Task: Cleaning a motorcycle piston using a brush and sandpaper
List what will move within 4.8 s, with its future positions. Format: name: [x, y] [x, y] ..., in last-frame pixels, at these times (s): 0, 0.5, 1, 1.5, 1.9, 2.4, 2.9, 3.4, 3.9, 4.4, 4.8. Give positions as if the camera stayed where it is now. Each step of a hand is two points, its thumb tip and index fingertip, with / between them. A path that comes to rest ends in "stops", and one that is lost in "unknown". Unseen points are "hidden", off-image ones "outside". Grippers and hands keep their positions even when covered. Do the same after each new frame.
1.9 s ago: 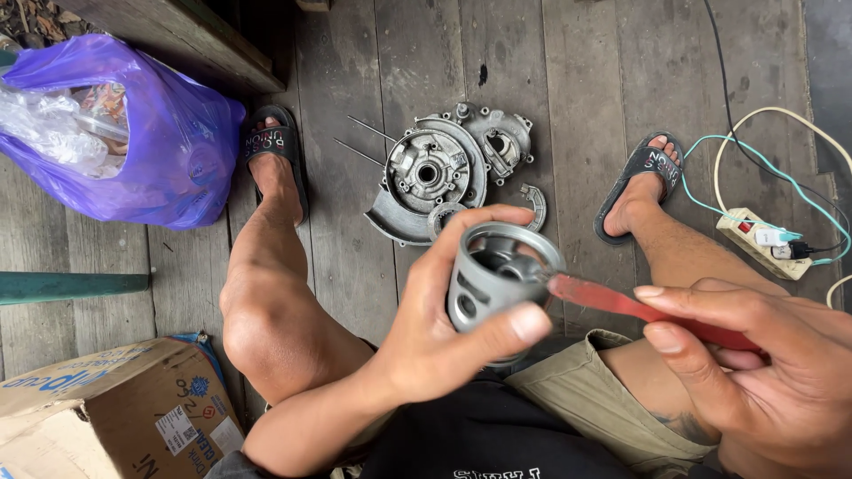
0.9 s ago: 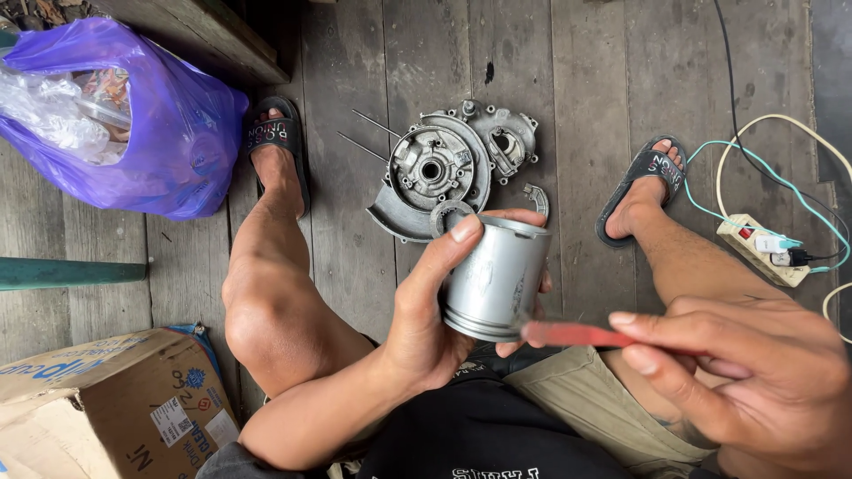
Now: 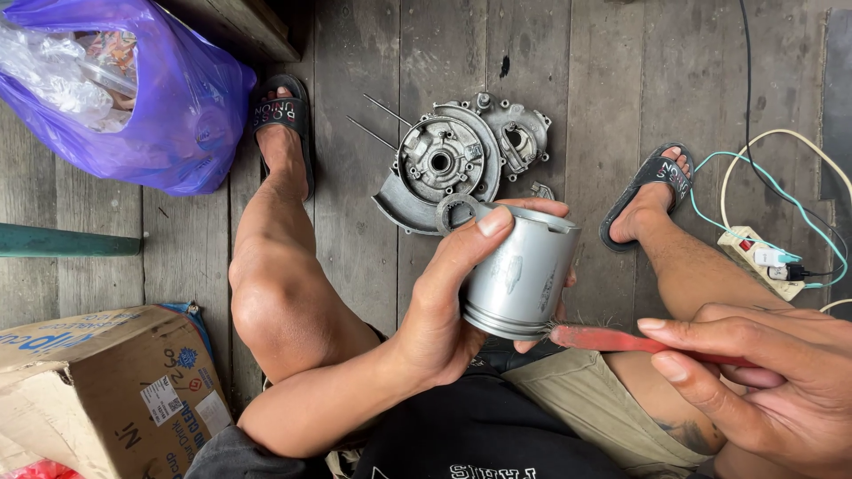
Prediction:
silver metal piston: [522, 273] [529, 270] [548, 245] [534, 268] [543, 263] [540, 256] [550, 254] [530, 241] [550, 237] [556, 242] [541, 228]
red-handled wire brush: [642, 343] [640, 338] [679, 308] [657, 334] [656, 330] [669, 325] [705, 296] [654, 295] [672, 292] [677, 285] [645, 279]
left hand: [494, 216]/[563, 209] [511, 229]/[556, 201] [524, 258]/[537, 175] [570, 316]/[561, 213] [529, 270]/[552, 185] [575, 313]/[536, 190] [547, 269]/[518, 202] [486, 203]/[531, 221] [533, 241]/[563, 228] [552, 259]/[579, 233] [475, 192]/[579, 232]
right hand: [662, 363]/[650, 321] [657, 358]/[646, 317] [691, 333]/[688, 293] [667, 350]/[660, 313] [663, 350]/[660, 310] [675, 347]/[666, 303] [697, 327]/[702, 272] [676, 323]/[662, 284] [690, 318]/[686, 283] [693, 315]/[691, 275] [680, 307]/[666, 272]

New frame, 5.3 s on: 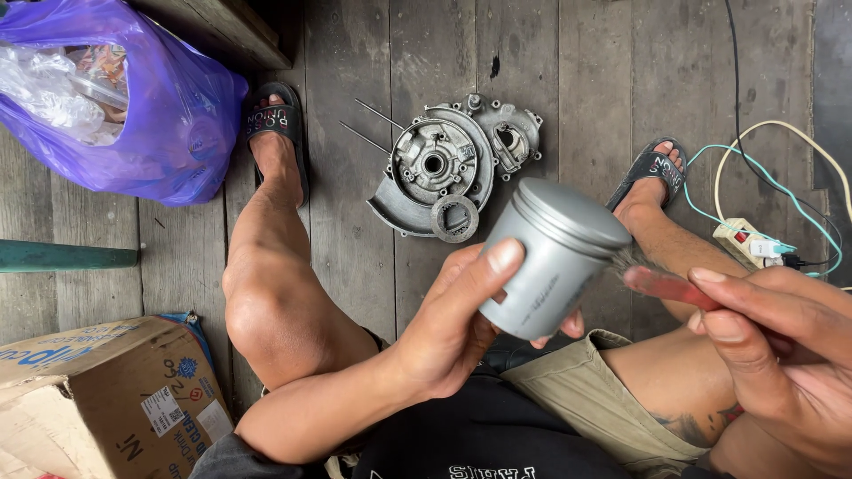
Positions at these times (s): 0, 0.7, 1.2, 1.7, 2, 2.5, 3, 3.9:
silver metal piston: [550, 258] [559, 280] [560, 289] [539, 279] [547, 283] [559, 281] [544, 289] [544, 298]
red-handled wire brush: [692, 293] [677, 323] [685, 326] [690, 311] [683, 315] [679, 327] [681, 324] [687, 328]
left hand: [508, 249]/[576, 264] [585, 336]/[541, 232] [518, 282]/[577, 292] [489, 248]/[579, 274] [501, 263]/[584, 295] [551, 332]/[558, 275] [505, 300]/[557, 289] [501, 307]/[550, 305]
right hand: [713, 325]/[710, 282] [681, 342]/[684, 296] [688, 340]/[686, 294] [698, 331]/[695, 287] [685, 336]/[683, 295] [683, 344]/[674, 302] [693, 341]/[682, 299] [688, 346]/[680, 299]

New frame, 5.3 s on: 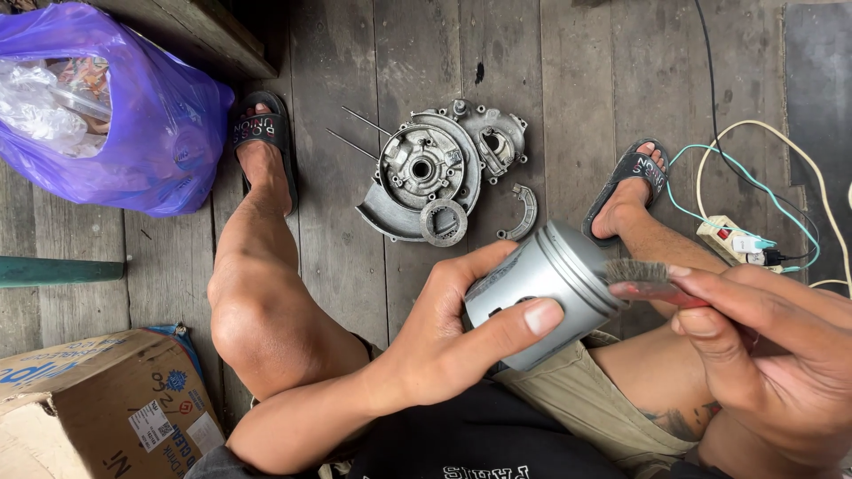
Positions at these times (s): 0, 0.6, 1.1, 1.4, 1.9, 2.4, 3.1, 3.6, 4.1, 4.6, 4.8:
silver metal piston: [546, 290] [545, 302] [550, 310] [512, 269] [539, 286] [522, 294] [493, 292] [542, 316] [559, 293] [573, 277] [576, 276]
red-handled wire brush: [679, 295] [674, 295] [674, 297] [645, 311] [668, 315] [648, 327] [674, 321] [663, 343] [642, 332] [658, 311] [664, 309]
left hand: [541, 316]/[555, 296] [517, 295]/[532, 327] [524, 294]/[536, 341] [476, 243]/[542, 282] [510, 279]/[538, 310] [471, 265]/[562, 290] [424, 246]/[547, 276] [505, 319]/[554, 333] [587, 330]/[519, 238] [541, 272]/[562, 248] [547, 273]/[576, 265]
right hand: [679, 317]/[679, 280] [669, 311]/[685, 275] [672, 312]/[682, 278] [659, 325]/[661, 292] [665, 329]/[661, 308] [649, 339]/[654, 315] [674, 335]/[675, 312] [664, 347]/[664, 330] [638, 344]/[649, 321] [663, 329]/[662, 313] [668, 327]/[659, 315]

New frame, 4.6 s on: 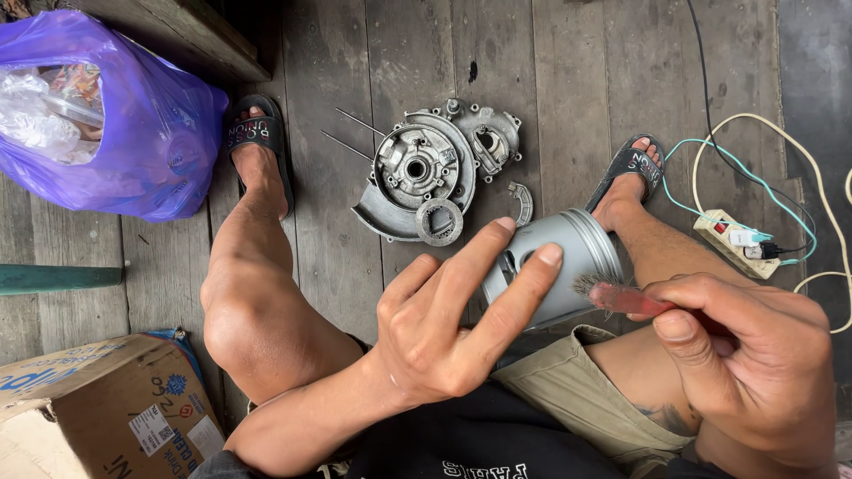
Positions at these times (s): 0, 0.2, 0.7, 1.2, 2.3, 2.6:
silver metal piston: [556, 271] [560, 270] [590, 334] [538, 274] [531, 299] [527, 300]
red-handled wire brush: [644, 303] [650, 301] [609, 275] [637, 349] [605, 359] [605, 348]
left hand: [526, 267]/[544, 243] [532, 268]/[559, 259] [552, 325]/[580, 323] [555, 349]/[515, 236] [500, 305]/[517, 326] [499, 307]/[518, 322]
right hand: [650, 321]/[648, 305] [654, 319]/[646, 307] [634, 293]/[628, 284] [650, 349]/[641, 344] [631, 352]/[633, 376] [618, 352]/[630, 383]

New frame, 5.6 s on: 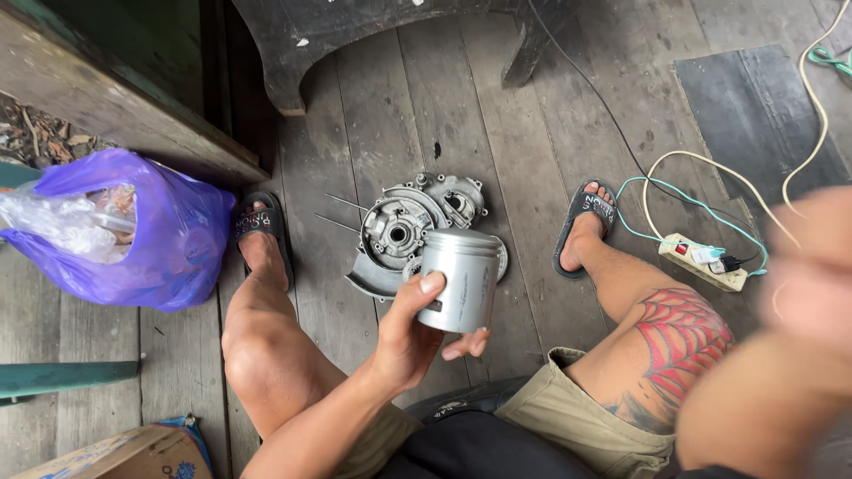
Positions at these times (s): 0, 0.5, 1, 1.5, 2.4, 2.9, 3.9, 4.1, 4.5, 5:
silver metal piston: [459, 281] [457, 292] [452, 291] [447, 294] [475, 316] [474, 321] [473, 322] [474, 325] [478, 311] [468, 325]
red-handled wire brush: hidden [560, 279] [523, 344] [556, 319] [586, 321] [576, 317] [536, 350] [538, 349] [583, 317] [533, 361]
left hand: [434, 280]/[486, 290] [440, 294]/[486, 296] [419, 271]/[468, 281] [417, 273]/[489, 279] [498, 360]/[476, 272] [493, 344]/[488, 273] [519, 345]/[484, 276] [506, 357]/[487, 281] [514, 357]/[474, 281] [459, 305]/[493, 307]
right hand: [779, 295]/[791, 284] [563, 286]/[576, 271] [530, 353]/[521, 336] [568, 332]/[559, 305] [594, 328]/[585, 310] [580, 328]/[578, 308] [547, 359]/[540, 342] [548, 354]/[549, 338] [583, 327]/[587, 313] [543, 358]/[538, 360]

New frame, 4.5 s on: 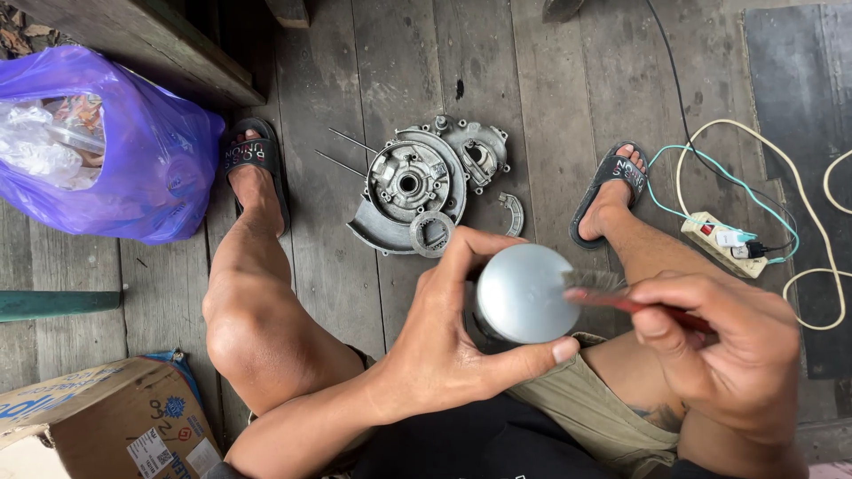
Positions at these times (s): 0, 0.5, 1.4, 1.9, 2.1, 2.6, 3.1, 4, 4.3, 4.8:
silver metal piston: [524, 295] [506, 306] [503, 303] [499, 300] [498, 300] [496, 299] [495, 302] [499, 308] [494, 315] [507, 321]
red-handled wire brush: [634, 305] [573, 351] [579, 351] [601, 325] [614, 316] [573, 357] [573, 354] [633, 298] [636, 295] [639, 312]
left hand: [564, 353]/[522, 259] [499, 285]/[535, 287] [493, 280]/[533, 295] [488, 274]/[522, 287] [490, 276]/[532, 276] [488, 277]/[531, 281] [488, 277]/[531, 285] [482, 281]/[545, 292] [468, 288]/[540, 294] [497, 310]/[541, 299]
right hand: [632, 317]/[639, 301] [586, 350]/[580, 351] [589, 355]/[583, 350] [587, 346]/[612, 320] [602, 334]/[621, 313] [576, 373]/[584, 346] [573, 368]/[587, 345] [625, 318]/[642, 291] [626, 317]/[644, 289] [632, 332]/[650, 302]

